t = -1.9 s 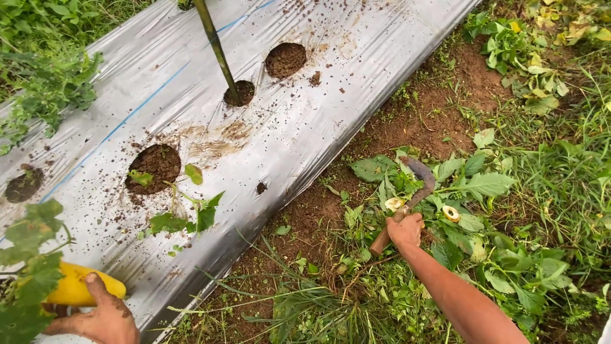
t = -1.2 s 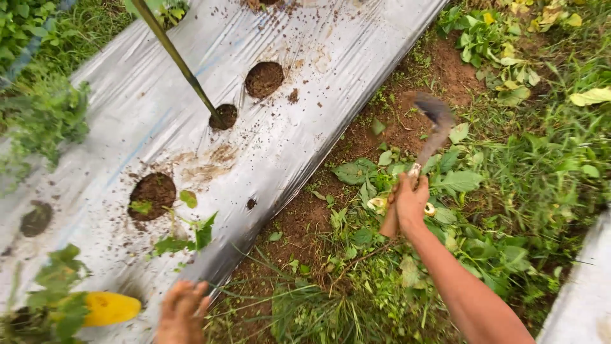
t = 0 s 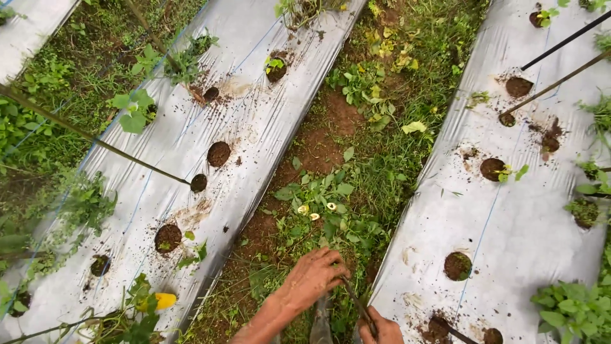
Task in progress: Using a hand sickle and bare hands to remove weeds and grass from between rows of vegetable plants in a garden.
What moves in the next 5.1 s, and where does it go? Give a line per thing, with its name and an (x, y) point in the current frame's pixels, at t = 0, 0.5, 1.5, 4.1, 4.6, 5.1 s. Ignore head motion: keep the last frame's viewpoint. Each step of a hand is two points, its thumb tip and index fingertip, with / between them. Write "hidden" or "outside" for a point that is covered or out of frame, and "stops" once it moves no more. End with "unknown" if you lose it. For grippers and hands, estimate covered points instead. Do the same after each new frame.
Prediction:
hand sickle with wooden handle: (357, 301) (351, 288) (355, 284) (369, 275) (387, 243) (369, 176)
left hand: (341, 281)/(346, 275) (324, 260)/(329, 252) (316, 249)/(318, 243) (240, 305)/(230, 298) unknown
right hand: (362, 320)/(360, 320) (355, 312)/(350, 311) (359, 312)/(357, 300) (369, 307)/(366, 303) (382, 267)/(382, 279) (360, 195)/(356, 203)

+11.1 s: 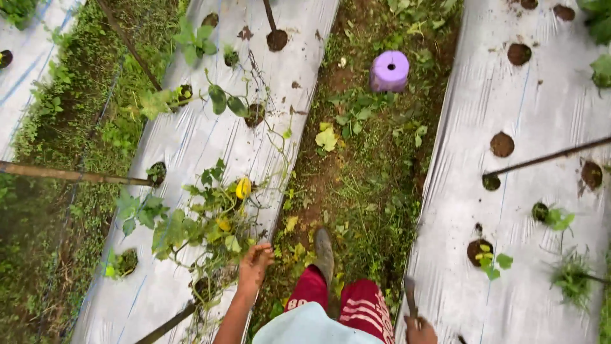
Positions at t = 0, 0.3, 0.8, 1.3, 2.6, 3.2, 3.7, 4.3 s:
hand sickle with wooden handle: (411, 301) (414, 189) (412, 119) (383, 87) hidden hidden hidden hidden
left hand: (268, 255)/(271, 258) (269, 228)/(270, 226) (285, 169)/(287, 171) (271, 113)/(271, 117) outside outside outside outside
right hand: (389, 301)/(374, 304) (415, 208)/(412, 210) (413, 132)/(408, 136) (348, 56)/(352, 64) outside outside outside outside

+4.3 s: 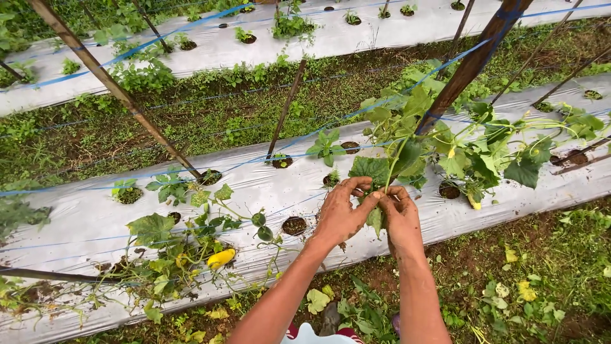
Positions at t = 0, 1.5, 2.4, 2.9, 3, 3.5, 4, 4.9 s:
pale green cucumber leaf: (376, 215) (378, 223) (377, 234) (393, 260) (395, 259) (393, 244) (393, 220) (372, 229)
left hand: (377, 197)/(370, 183) (387, 186)/(385, 185) (382, 182)/(381, 182) (331, 173)/(330, 170) (342, 183)/(340, 178) (339, 198)/(337, 191) (363, 190)/(347, 171) (367, 197)/(361, 187)
right hand: (380, 192)/(381, 191) (383, 194)/(379, 201) (381, 202)/(372, 207) (402, 236)/(391, 231) (405, 234)/(395, 230) (400, 220)/(393, 212) (396, 198)/(391, 193) (367, 200)/(364, 197)

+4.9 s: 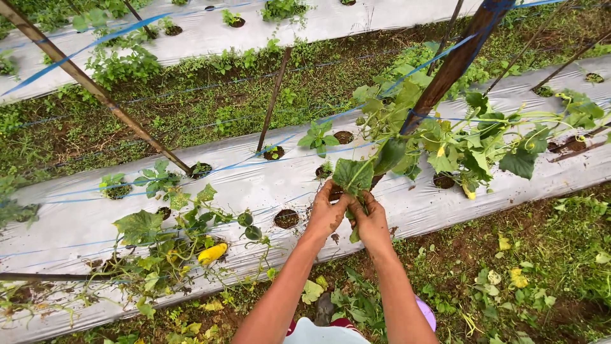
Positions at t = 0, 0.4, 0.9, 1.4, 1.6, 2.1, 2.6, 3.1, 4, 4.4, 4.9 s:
pale green cucumber leaf: (355, 231) (354, 240) (357, 241) (360, 242) (359, 243) (363, 245) (365, 249) (366, 244) (265, 277) (218, 293) (187, 318)
left hand: (352, 196)/(346, 185) (358, 201)/(349, 190) (361, 199)/(346, 181) (360, 198)/(347, 184) (360, 199)/(346, 188) (355, 197)/(345, 183) (352, 203)/(345, 190) (359, 219)/(356, 209) (265, 258)/(271, 254) (209, 282)/(214, 285) (178, 313)/(184, 313)
right hand: (351, 200)/(349, 196) (359, 207)/(347, 205) (362, 211)/(357, 201) (366, 211)/(356, 199) (362, 210)/(357, 207) (368, 206)/(360, 215) (369, 215)/(362, 223) (373, 220)/(365, 218) (261, 260)/(254, 255) (211, 297)/(206, 278) (189, 315)/(189, 308)

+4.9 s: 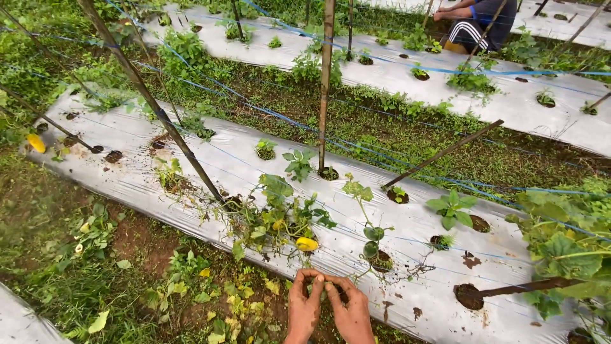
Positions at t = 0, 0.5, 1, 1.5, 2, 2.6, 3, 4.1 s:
pale green cucumber leaf: (323, 285) (334, 281) (324, 288) (325, 284) (337, 292) (333, 277) (334, 290) hidden
left hand: (321, 276)/(321, 279) (331, 276)/(329, 278) (324, 277)/(322, 280) (334, 288)/(330, 283) (334, 290)/(333, 291) (330, 277)/(329, 274) (328, 283)/(323, 286) outside
right hand: (329, 284)/(324, 278) (335, 281)/(334, 281) (323, 288)/(323, 283) (332, 285)/(331, 289) (342, 281)/(340, 284) (333, 281)/(333, 267) (329, 290)/(329, 287) (387, 342)/outside

